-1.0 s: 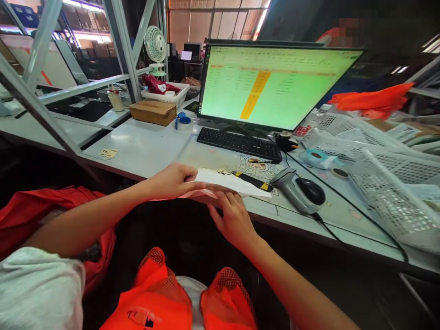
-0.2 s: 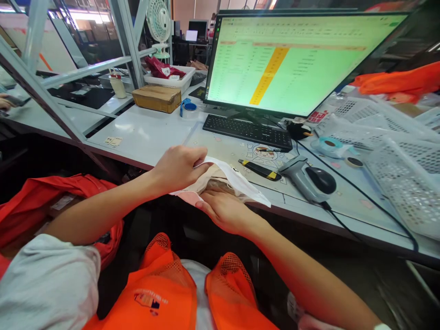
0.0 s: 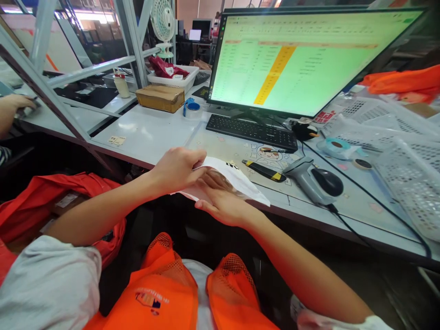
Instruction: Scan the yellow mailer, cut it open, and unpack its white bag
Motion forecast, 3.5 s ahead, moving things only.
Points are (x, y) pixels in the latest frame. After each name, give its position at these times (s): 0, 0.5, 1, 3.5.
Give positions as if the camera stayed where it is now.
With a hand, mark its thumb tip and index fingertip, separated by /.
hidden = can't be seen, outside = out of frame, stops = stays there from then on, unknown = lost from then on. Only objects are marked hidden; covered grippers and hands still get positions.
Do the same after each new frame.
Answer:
white plastic bag: (221, 182) (218, 176) (217, 162) outside
left hand: (204, 166)/(193, 169) (202, 159)/(191, 162) (174, 168)/(179, 166) unknown
right hand: (193, 202)/(186, 178) (205, 168)/(197, 161) (213, 153)/(213, 153) unknown

